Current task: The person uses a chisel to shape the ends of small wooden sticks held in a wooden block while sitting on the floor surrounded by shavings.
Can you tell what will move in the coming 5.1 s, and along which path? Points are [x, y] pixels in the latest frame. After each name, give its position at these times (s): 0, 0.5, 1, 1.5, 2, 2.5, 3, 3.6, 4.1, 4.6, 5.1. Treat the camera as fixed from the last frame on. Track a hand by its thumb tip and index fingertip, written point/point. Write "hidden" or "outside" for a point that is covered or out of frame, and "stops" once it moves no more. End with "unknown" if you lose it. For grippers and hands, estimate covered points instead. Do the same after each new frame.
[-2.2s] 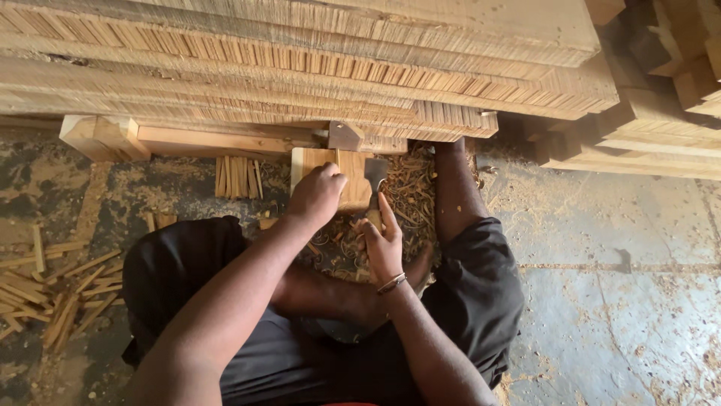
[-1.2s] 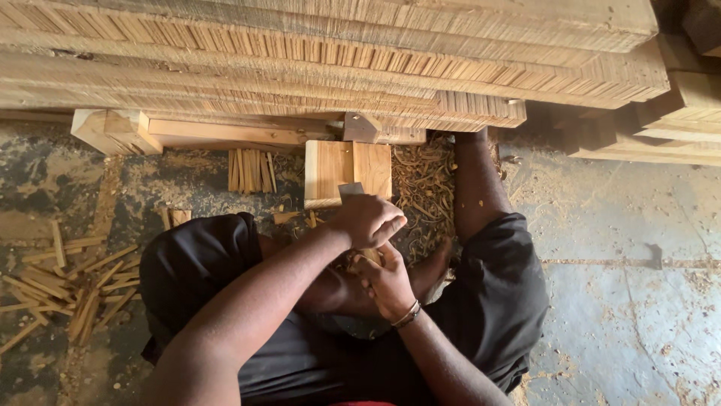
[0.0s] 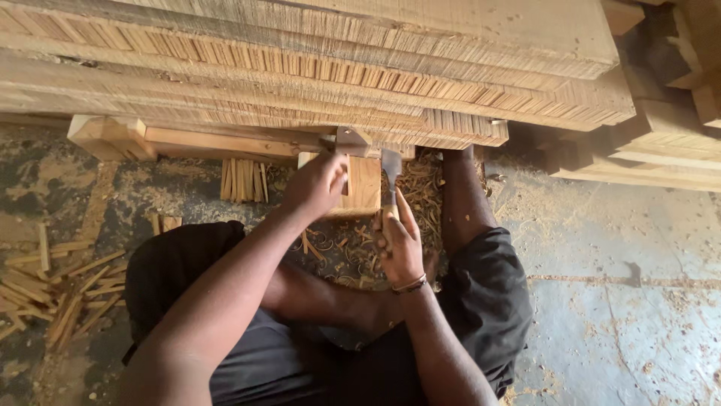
wide-blade chisel with wooden handle: [391, 197] [369, 214] [352, 232] [346, 206] [346, 191] [347, 208] [347, 192] [392, 209] [378, 212] [354, 217] [353, 213]
small thin wooden stick: [346, 175] [341, 171] [341, 163] [341, 163] [341, 163] [341, 163] [357, 177] [375, 193] [317, 157] [360, 170] [368, 155]
left hand: [345, 173]/[343, 165] [341, 187]/[334, 193] [384, 224]/[380, 225] [384, 202]/[381, 203] [380, 179]/[372, 185] [381, 199]/[375, 203] [376, 170]/[373, 173] [369, 183]/[368, 181] [304, 155]/[302, 149] [366, 175]/[366, 165] [360, 158]/[362, 130]
right hand: [385, 216]/[394, 188] [366, 234]/[375, 205] [346, 260]/[348, 244] [342, 235]/[343, 230] [338, 216]/[339, 206] [340, 233]/[340, 222] [339, 215]/[341, 198] [382, 223]/[400, 199] [367, 228]/[384, 200] [347, 234]/[359, 202] [348, 233]/[360, 202]

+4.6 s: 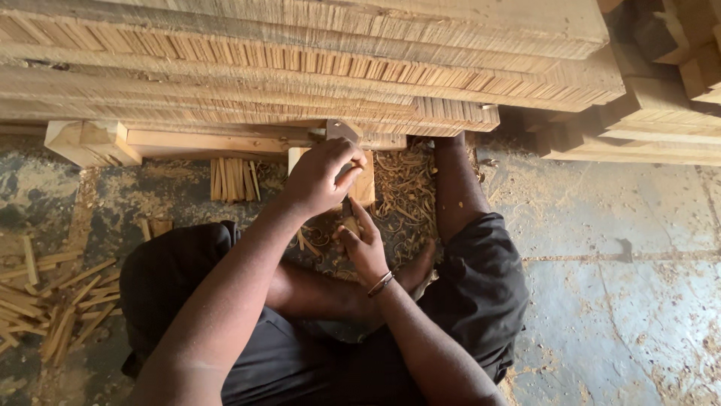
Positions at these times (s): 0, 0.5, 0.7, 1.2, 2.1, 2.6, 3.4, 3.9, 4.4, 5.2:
wide-blade chisel with wooden handle: [348, 213] [347, 210] [346, 211] [349, 209] [339, 207] [339, 219] [343, 220] [335, 221] [370, 234] [347, 218]
small thin wooden stick: [353, 165] [360, 150] [357, 152] [256, 151] hidden hidden hidden hidden hidden hidden
small thin wooden stick: hidden hidden hidden hidden hidden hidden hidden [77, 251] [301, 174] [322, 189]
left hand: [359, 170]/[359, 160] [352, 152]/[353, 125] [349, 148]/[355, 125] [260, 141]/[257, 131] [229, 144]/[218, 146] [73, 255]/[71, 251] [84, 279]/[89, 278] [80, 250]/[79, 243] [292, 152]/[286, 143] [331, 179]/[320, 166]
right hand: [341, 231]/[352, 198] [342, 230]/[353, 198] [343, 230]/[353, 198] [344, 226]/[352, 197] [340, 230]/[342, 201] [334, 234]/[337, 201] [343, 235]/[343, 210] [335, 237]/[334, 211] [366, 249]/[371, 225] [346, 230]/[349, 208]

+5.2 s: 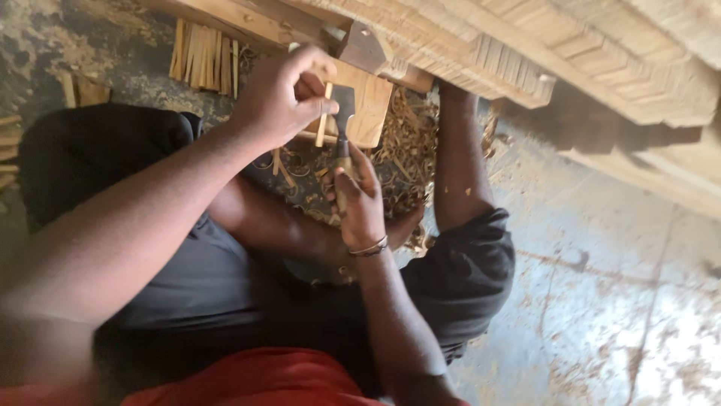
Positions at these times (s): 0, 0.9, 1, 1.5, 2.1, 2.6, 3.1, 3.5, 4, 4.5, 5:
wide-blade chisel with wooden handle: [344, 155] [379, 154] [378, 154] [379, 155] [370, 167] [340, 191] [343, 180] [342, 178] [347, 160] [349, 123] [366, 134]
small thin wooden stick: [324, 115] [346, 118] [344, 130] [349, 121] [363, 97] [363, 95] [363, 95] [363, 95] [363, 95] [363, 95] [346, 103]
left hand: [338, 103]/[329, 80] [355, 90]/[348, 87] [355, 93]/[346, 91] [331, 152]/[337, 126] [351, 130]/[355, 98] [382, 209]/[374, 204] [386, 194]/[373, 193] [386, 191]/[380, 187] [396, 164]/[386, 163] [402, 126]/[385, 127] [343, 92]/[340, 98]
right hand: [339, 172]/[349, 142] [371, 174]/[380, 148] [371, 173]/[380, 147] [371, 176]/[381, 150] [353, 191]/[375, 159] [321, 220]/[326, 214] [325, 209]/[329, 202] [324, 210]/[328, 198] [335, 186]/[338, 176] [334, 141]/[336, 140] [351, 159]/[375, 123]

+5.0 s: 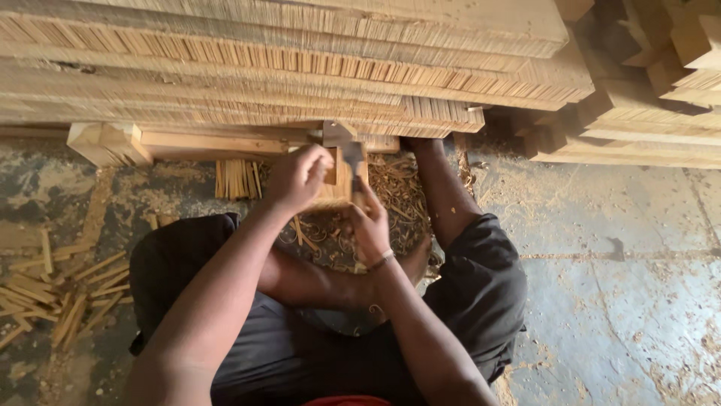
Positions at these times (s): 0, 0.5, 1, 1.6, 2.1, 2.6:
wide-blade chisel with wooden handle: [357, 187] [373, 208] [353, 230] [350, 224] [349, 212] [350, 205]
left hand: [330, 160]/[330, 165] [354, 186]/[355, 183] [386, 230]/[374, 233] [382, 226]/[372, 229] [380, 213]/[373, 215] [380, 205]/[369, 207]
right hand: [350, 207]/[362, 179] [362, 229]/[380, 200] [346, 256]/[349, 248] [343, 253]/[346, 248] [342, 242]/[343, 235] [343, 228]/[343, 222]

